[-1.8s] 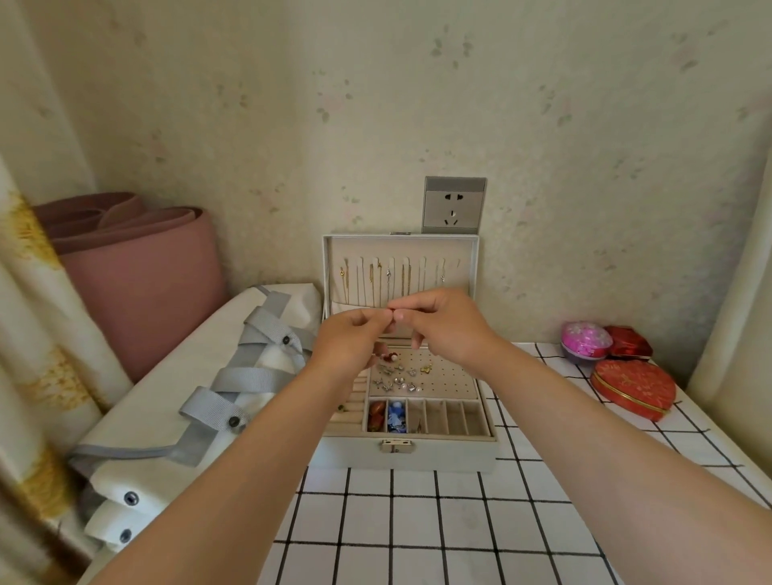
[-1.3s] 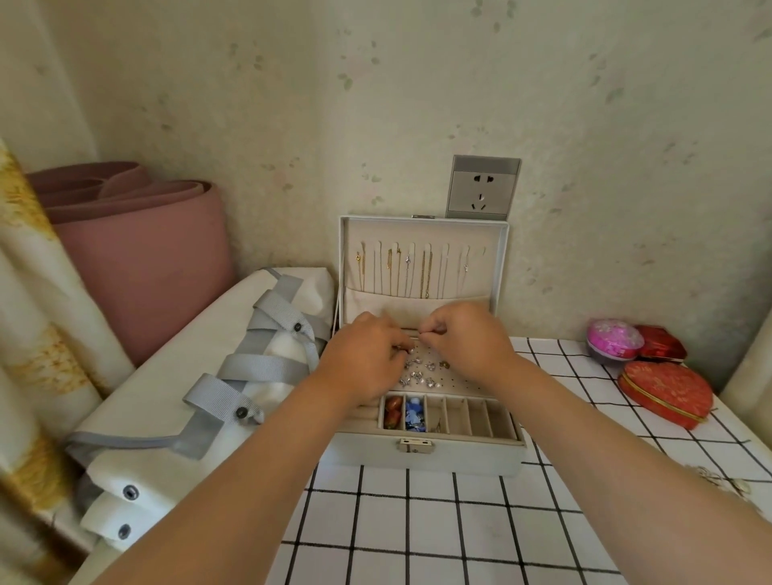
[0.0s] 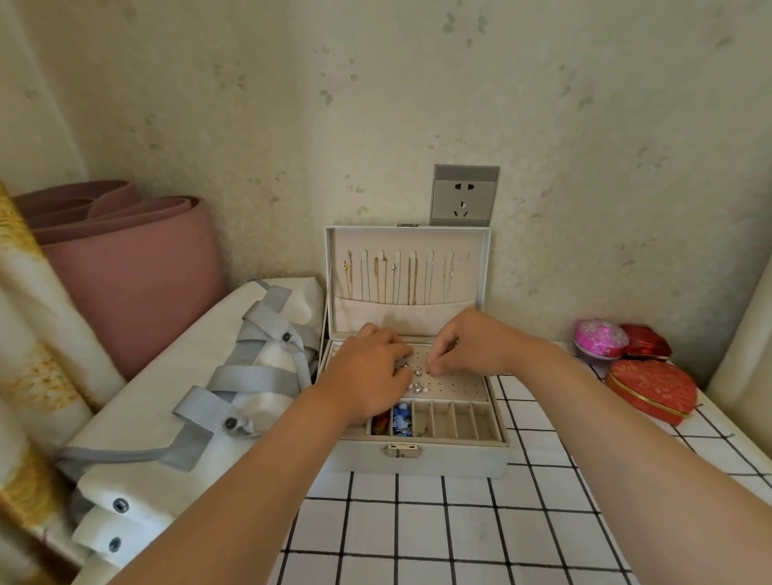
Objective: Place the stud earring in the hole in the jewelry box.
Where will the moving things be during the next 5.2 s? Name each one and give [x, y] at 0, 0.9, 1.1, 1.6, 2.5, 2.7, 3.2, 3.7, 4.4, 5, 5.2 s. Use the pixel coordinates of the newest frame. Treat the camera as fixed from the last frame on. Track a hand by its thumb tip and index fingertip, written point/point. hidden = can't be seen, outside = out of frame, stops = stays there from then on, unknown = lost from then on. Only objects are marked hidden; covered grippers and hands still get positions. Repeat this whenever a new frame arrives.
small dark red stud earring: hidden [409, 313] [407, 313] [411, 330] [407, 352] [410, 352] [415, 355] stops
gold stud earring: hidden hidden hidden hidden hidden hidden hidden hidden hidden [665, 526] [619, 486]
gold stud earring: hidden hidden hidden hidden hidden hidden hidden hidden hidden [682, 526] [653, 485]
left hand: [413, 362]/[414, 342] [410, 310]/[408, 310] [411, 310]/[409, 309] [400, 320]/[408, 316] [404, 359]/[413, 342] [407, 359]/[412, 343] [434, 357]/[440, 339] [605, 478]/[608, 468] [693, 556]/[698, 554] [682, 553]/[681, 547] [642, 510]/[645, 501]
right hand: [428, 372]/[424, 367] [412, 307]/[409, 312] [410, 319]/[407, 312] [414, 334]/[409, 329] [421, 354]/[416, 362] [420, 356]/[414, 358] [444, 351]/[436, 345] [639, 460]/[632, 455] [725, 579]/[720, 571] [696, 540]/[672, 527] [664, 486]/[644, 481]

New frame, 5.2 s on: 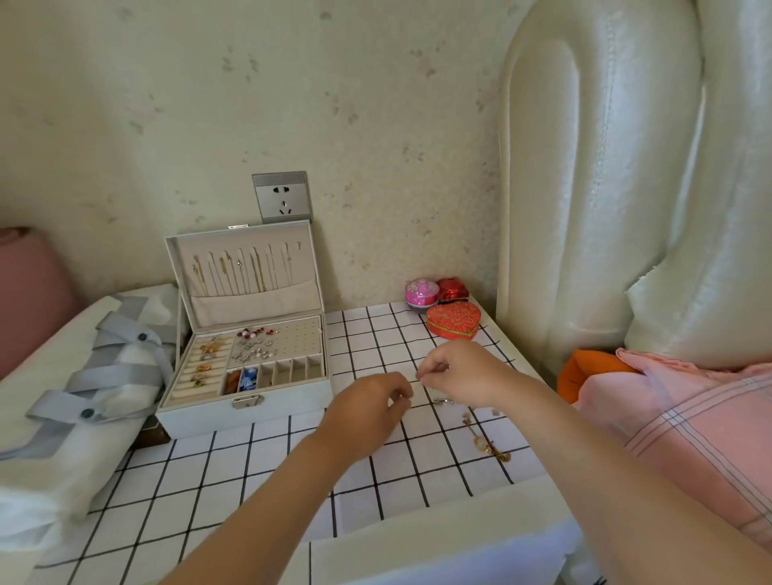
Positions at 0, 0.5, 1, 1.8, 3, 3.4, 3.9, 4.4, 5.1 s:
gold stud earring: [399, 386] [308, 336] [262, 312] hidden [280, 328] stops
gold stud earring: [419, 379] [311, 325] [263, 311] hidden [257, 301] [260, 301] [277, 322] [278, 328] [287, 328]
left hand: [408, 396]/[414, 390] [296, 337]/[309, 334] [257, 311]/[260, 315] [263, 328]/[281, 321] [255, 290]/[252, 293] [252, 288]/[264, 296] [261, 335]/[277, 331] [264, 334]/[285, 318] [269, 334]/[280, 316]
right hand: [424, 377]/[414, 378] [316, 322]/[309, 319] [258, 320]/[256, 309] [291, 311]/[289, 306] [256, 308]/[247, 295] [264, 303]/[258, 298] [281, 323]/[281, 322] [286, 329]/[281, 328] [301, 316]/[287, 324]

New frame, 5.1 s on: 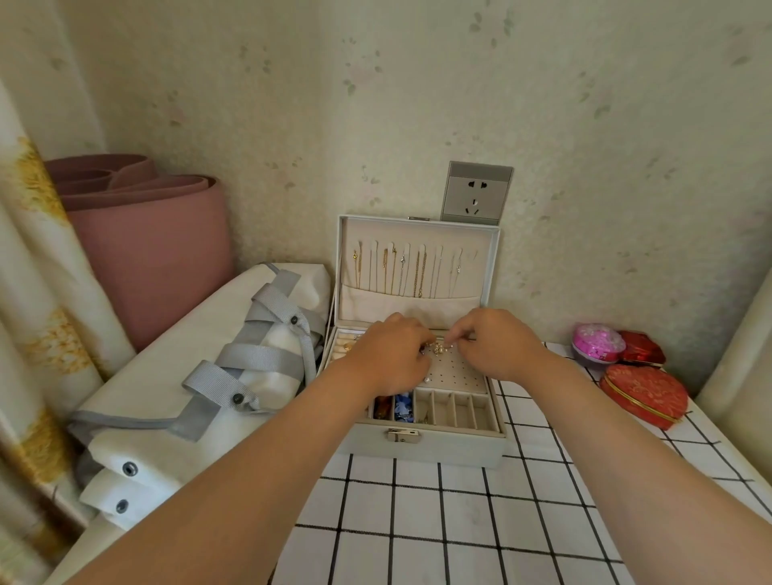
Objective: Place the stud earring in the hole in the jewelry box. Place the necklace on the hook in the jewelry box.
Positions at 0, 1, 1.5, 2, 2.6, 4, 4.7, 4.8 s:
gold pendant necklace: hidden outside outside [704, 584] [652, 534] [533, 403] [516, 490] [524, 500]
left hand: [427, 353]/[437, 332] [649, 542]/[651, 516] outside [684, 549]/[708, 532] [626, 434]/[625, 443] [506, 380]/[488, 394] [533, 418]/[536, 445] [539, 421]/[538, 449]
right hand: [461, 339]/[442, 343] [728, 561]/[721, 561] outside [703, 541]/[708, 550] [623, 437]/[610, 438] [537, 366]/[544, 374] [546, 449]/[519, 441] [517, 438]/[497, 433]

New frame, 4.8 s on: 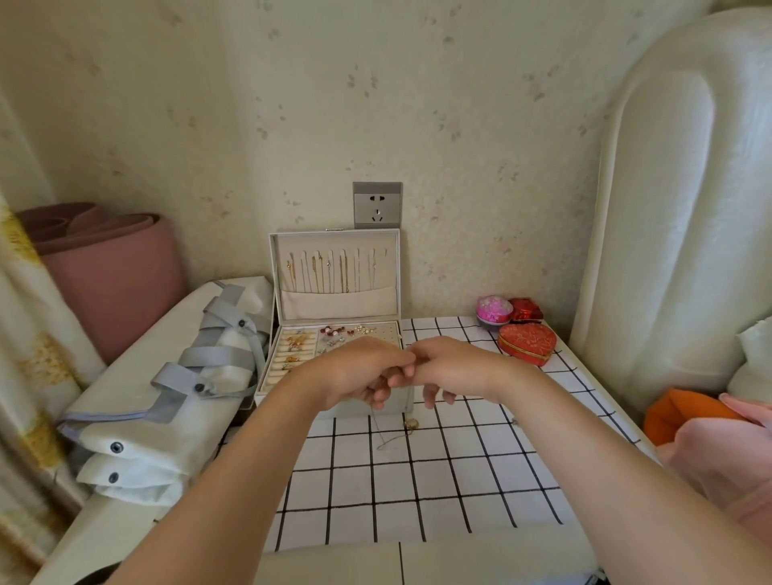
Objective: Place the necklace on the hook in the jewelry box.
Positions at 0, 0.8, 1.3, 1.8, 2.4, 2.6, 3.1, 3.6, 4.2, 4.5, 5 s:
gold pendant necklace: [408, 413] [386, 406] [399, 362] [394, 306] [385, 288] [386, 291] [391, 295] [412, 306] [396, 292] [383, 272] [377, 270]
left hand: [414, 360]/[413, 377] [393, 329]/[396, 346] [397, 276]/[403, 292] [384, 252]/[387, 263] [372, 250]/[361, 267] [373, 260]/[366, 279] [383, 265]/[391, 271] [416, 306]/[418, 306] [407, 295]/[407, 299] [382, 281]/[382, 288] [375, 293]/[374, 284]
right hand: [409, 377]/[396, 377] [412, 355]/[387, 336] [405, 286]/[395, 294] [401, 247]/[403, 252] [390, 244]/[391, 249] [390, 259]/[391, 267] [368, 296]/[368, 304] [400, 285]/[403, 297] [395, 328]/[394, 330] [390, 296]/[388, 304] [377, 258]/[377, 272]

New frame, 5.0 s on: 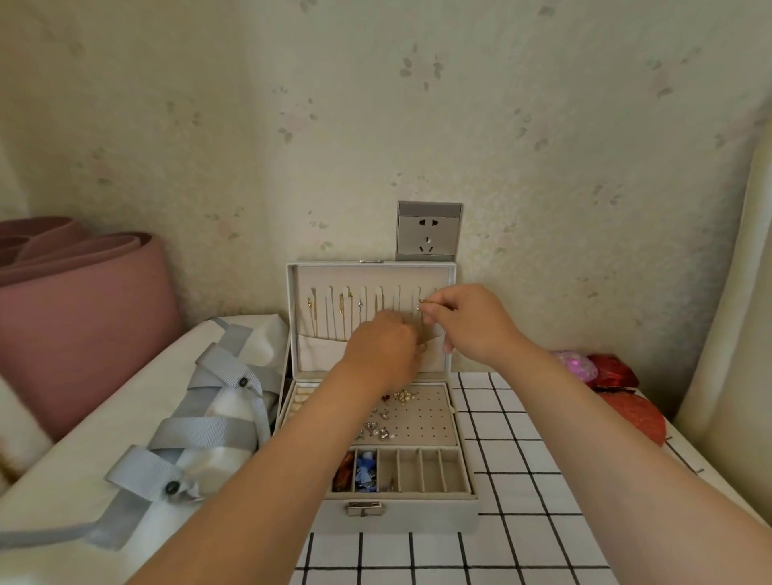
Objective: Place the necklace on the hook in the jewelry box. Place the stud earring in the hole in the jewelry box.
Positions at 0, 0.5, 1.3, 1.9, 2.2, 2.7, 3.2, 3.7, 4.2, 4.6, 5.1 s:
yellow-green drop earring: [617, 517] [617, 517] [617, 517] [617, 517] [617, 517] [594, 515] [575, 516] [578, 520] [530, 445] [409, 431] [385, 445]
yellow-green drop earring: [629, 525] [629, 525] [629, 525] [629, 525] [629, 525] [629, 525] [629, 525] [594, 489] [555, 449] [458, 436] [401, 442]
left hand: [419, 347]/[417, 333] [407, 352]/[407, 349] [467, 359]/[464, 336] [606, 511]/[606, 483] [593, 523]/[620, 506] [595, 517]/[598, 505] [558, 502]/[590, 489] [579, 511]/[578, 512] [530, 434]/[546, 435] [410, 416]/[416, 421] [377, 439]/[384, 439]
right hand: [426, 302]/[424, 321] [441, 337]/[420, 340] [486, 378]/[478, 369] [645, 522]/[619, 498] [646, 535]/[620, 519] [631, 533]/[616, 535] [646, 508]/[627, 502] [614, 520]/[608, 523] [570, 432]/[561, 435] [467, 422]/[463, 419] [412, 439]/[402, 445]

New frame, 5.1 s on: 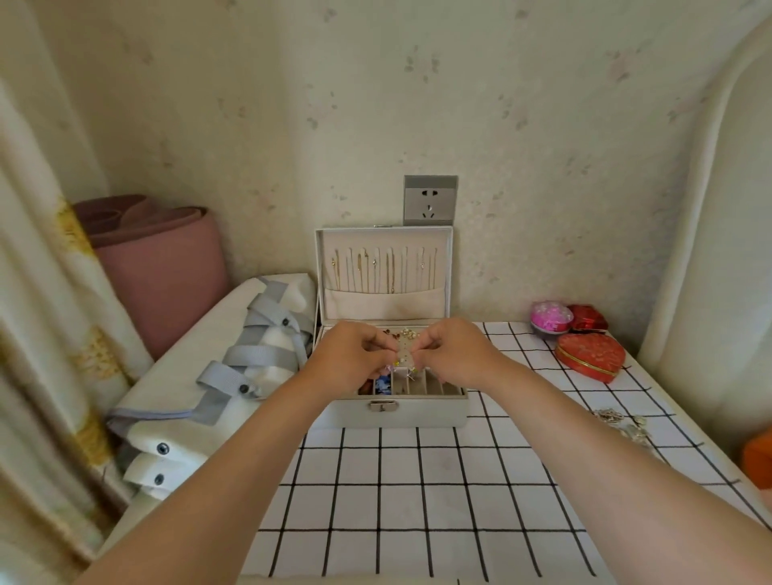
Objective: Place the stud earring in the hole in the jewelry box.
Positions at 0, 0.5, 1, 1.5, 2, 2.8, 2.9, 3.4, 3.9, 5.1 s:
yellow-green drop earring: [397, 361] [409, 361] [411, 369] [414, 377] [416, 385] stops
yellow-green drop earring: [409, 359] [414, 361] [415, 371] [417, 380] [419, 389] stops
silver stud earring: [583, 447] [583, 447] [583, 447] [583, 447] [583, 447] [559, 446] [553, 445] [520, 377] [427, 343] [387, 311]
silver stud earring: [598, 448] [598, 448] [598, 448] [598, 448] [598, 448] [558, 409] [552, 404] [527, 379] [440, 347] [389, 311]
left hand: [391, 355]/[396, 353] [409, 352]/[409, 347] [414, 383]/[408, 356] [437, 375]/[428, 354] [560, 415]/[559, 397] [558, 443]/[564, 445] [553, 440]/[557, 441] [521, 380]/[527, 383] [423, 341]/[433, 345] [385, 311]/[388, 319]
right hand: [417, 356]/[410, 360] [414, 360]/[400, 354] [414, 365]/[411, 374] [453, 371]/[445, 378] [584, 414]/[569, 408] [586, 430]/[583, 437] [583, 426]/[579, 434] [536, 378]/[531, 385] [444, 347]/[441, 346] [388, 317]/[385, 303]

